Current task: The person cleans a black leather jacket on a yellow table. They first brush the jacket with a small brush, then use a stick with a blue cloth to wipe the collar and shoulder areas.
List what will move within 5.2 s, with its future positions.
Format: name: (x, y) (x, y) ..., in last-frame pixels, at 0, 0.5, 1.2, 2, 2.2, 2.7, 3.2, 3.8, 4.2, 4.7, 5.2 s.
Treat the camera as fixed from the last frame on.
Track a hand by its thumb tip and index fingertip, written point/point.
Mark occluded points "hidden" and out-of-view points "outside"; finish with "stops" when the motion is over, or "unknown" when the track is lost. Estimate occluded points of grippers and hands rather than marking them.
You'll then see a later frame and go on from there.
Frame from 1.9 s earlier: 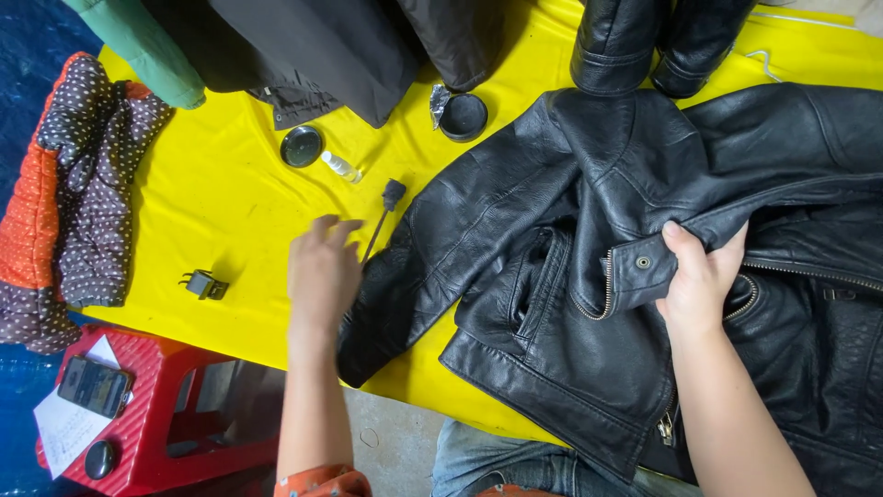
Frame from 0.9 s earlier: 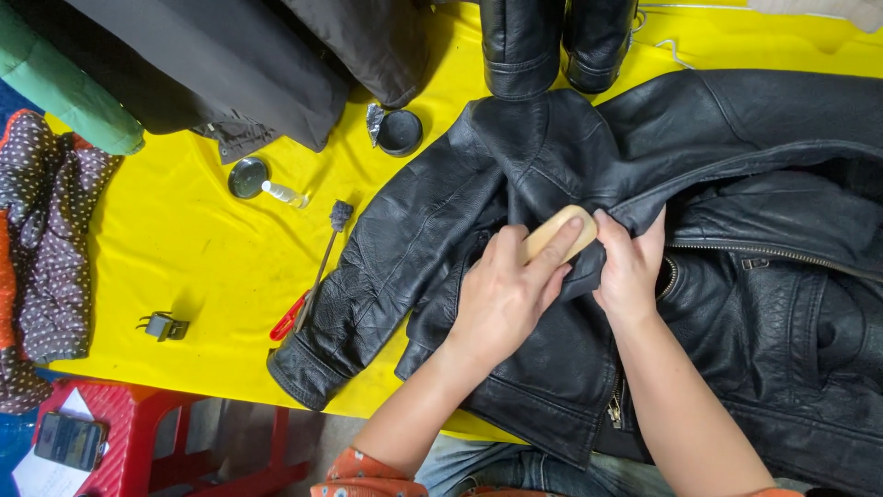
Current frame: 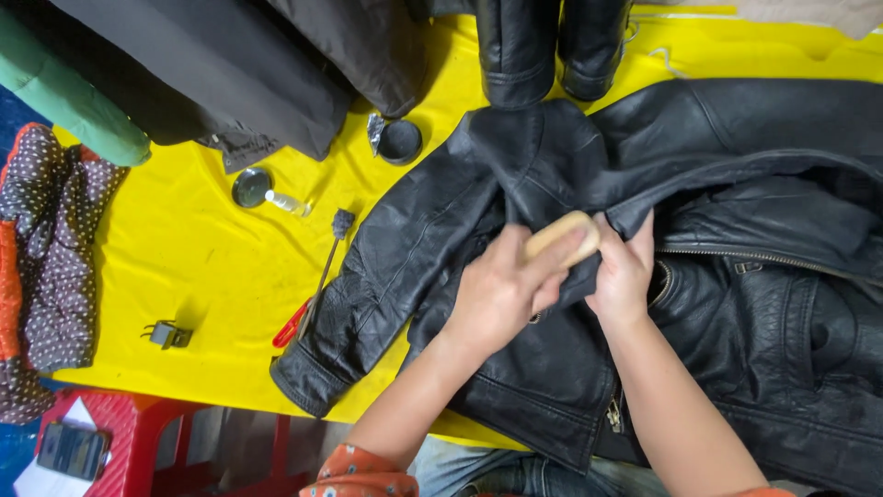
black leather jacket: (610, 264) (605, 265) (606, 265) (608, 245) (604, 243) (586, 235) stops
small wooden brush: (560, 243) (525, 236) (525, 219) (264, 246) (278, 255) stops
left hand: (561, 274)/(574, 242) (529, 265)/(538, 226) (530, 248)/(539, 209) (275, 256)/(237, 233) (291, 260)/(255, 244) (532, 229)/(536, 216) (533, 229)/(533, 230) stops
right hand: (598, 217)/(629, 180) (593, 215)/(626, 176) (595, 222)/(626, 181) (592, 215)/(633, 170) (590, 215)/(626, 172) (579, 224)/(608, 184) (550, 251)/(571, 204) (564, 252)/(584, 199) (564, 258)/(583, 205) (564, 258)/(567, 218) (561, 255)/(569, 213)

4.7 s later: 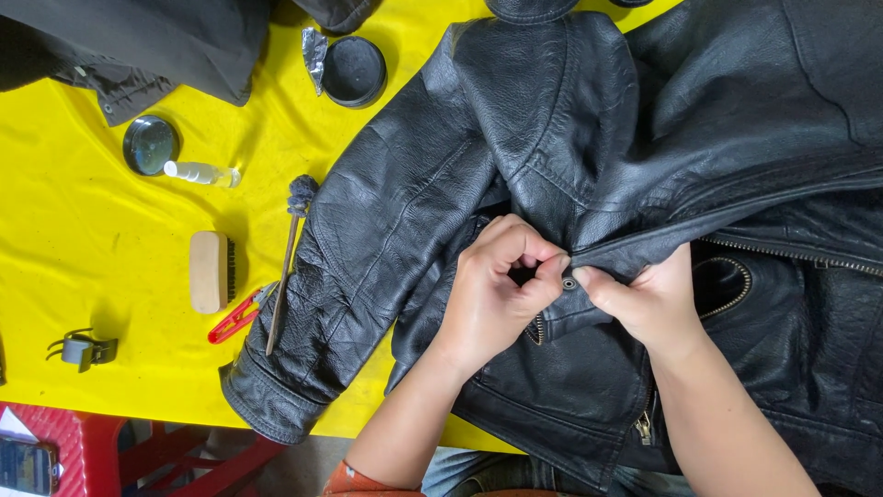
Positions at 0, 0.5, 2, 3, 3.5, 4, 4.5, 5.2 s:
right hand: (587, 263)/(595, 214) (586, 264)/(600, 210) (577, 274)/(575, 246) (578, 269)/(581, 230) stops

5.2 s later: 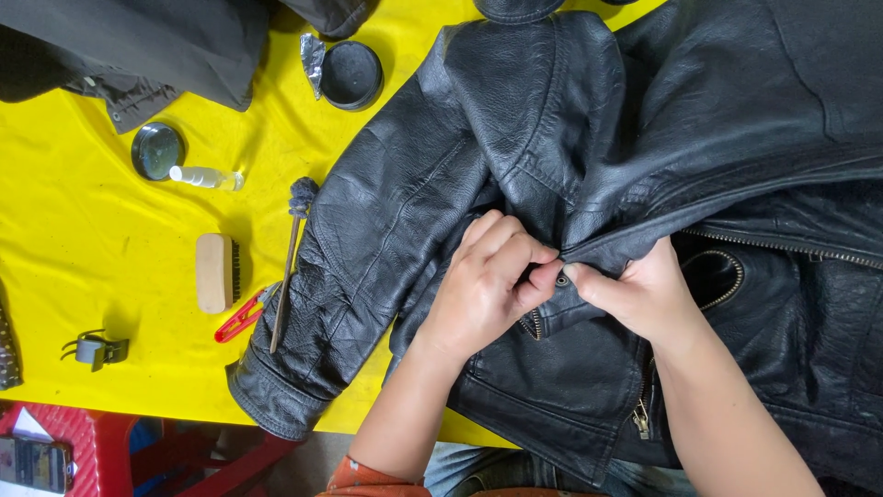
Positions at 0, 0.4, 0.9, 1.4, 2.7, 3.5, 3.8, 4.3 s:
left hand: (559, 257)/(548, 262) (559, 254)/(547, 261) (544, 256)/(556, 251) (551, 250)/(544, 252) (551, 250)/(539, 261) (535, 259)/(553, 250) (560, 243)/(555, 248) (569, 254)/(544, 245)
right hand: (583, 264)/(579, 230) (583, 265)/(576, 229) (578, 262)/(598, 192) (566, 264)/(571, 213) (574, 260)/(566, 231) (579, 255)/(590, 193) (573, 253)/(592, 184) (566, 254)/(584, 186)

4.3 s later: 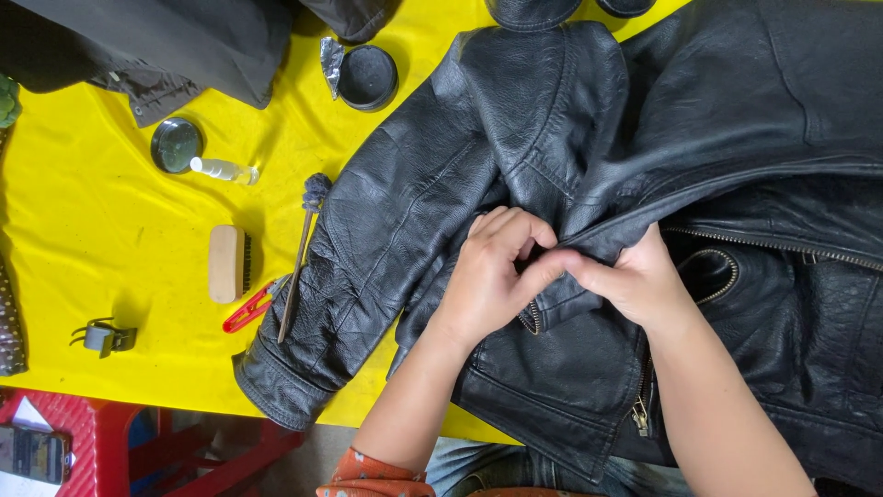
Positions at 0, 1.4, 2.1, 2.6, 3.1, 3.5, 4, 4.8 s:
black leather jacket: (621, 243) (608, 244) (612, 245) (615, 244) (616, 244) (616, 242) (612, 241) (603, 260)
left hand: (575, 255)/(551, 246) (538, 250)/(538, 250) (547, 246)/(545, 252) (547, 250)/(545, 252) (545, 248)/(545, 252) (550, 243)/(546, 251) (532, 256)/(542, 241) (251, 263)/(282, 234)
right hand: (570, 259)/(589, 194) (561, 249)/(599, 170) (569, 248)/(604, 164) (566, 248)/(605, 166) (568, 247)/(606, 165) (568, 245)/(606, 163) (563, 247)/(602, 168) (619, 224)/(609, 157)

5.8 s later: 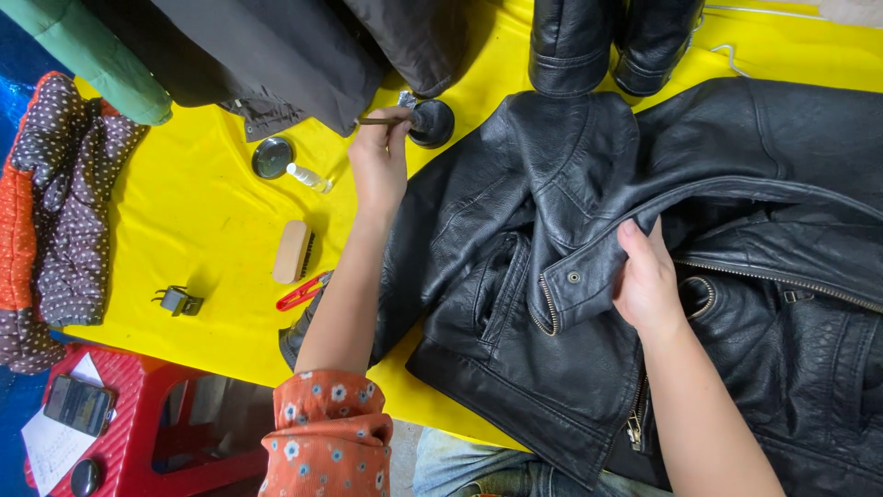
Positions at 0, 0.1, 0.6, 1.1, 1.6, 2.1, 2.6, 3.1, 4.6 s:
stick with blue cloth tip: (390, 121) (405, 128) (483, 250) (515, 322) (517, 323) (509, 324) (494, 327) (555, 314) (488, 321)
left hand: (402, 125)/(408, 114) (416, 132)/(425, 124) (506, 253)/(501, 267) (541, 306)/(543, 305) (534, 308)/(538, 309) (531, 317)/(538, 314) (505, 336)/(511, 308) (570, 315)/(585, 296) (498, 331)/(513, 321)
right hand: (620, 226)/(630, 181) (621, 226)/(631, 183) (614, 208)/(621, 191) (604, 208)/(612, 199) (609, 204)/(615, 196) (618, 205)/(622, 196) (587, 261)/(617, 194) (585, 257)/(608, 208) (581, 251)/(608, 199)

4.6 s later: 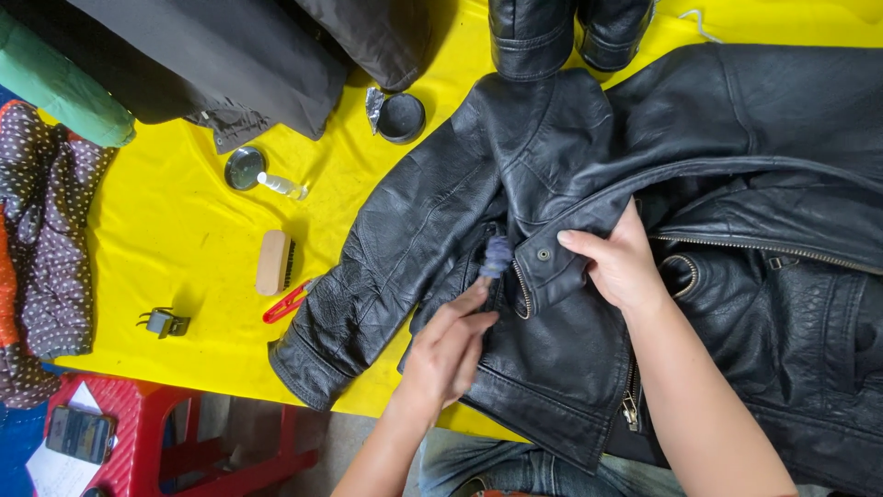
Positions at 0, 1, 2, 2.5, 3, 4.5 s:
black leather jacket: (603, 251) (604, 258) (603, 256) (599, 258) (598, 262) (626, 282)
stick with blue cloth tip: (469, 320) (506, 330) (406, 332) (441, 308) (471, 290) (375, 278)
left hand: (480, 330)/(495, 318) (526, 323)/(540, 312) (413, 350)/(435, 330) (488, 308)/(468, 271) (547, 309)/(504, 254) (414, 273)/(426, 280)
right hand: (562, 237)/(587, 181) (584, 214)/(593, 190) (598, 208)/(613, 172) (611, 209)/(614, 174) (612, 215)/(611, 172) (843, 239)/(819, 235)

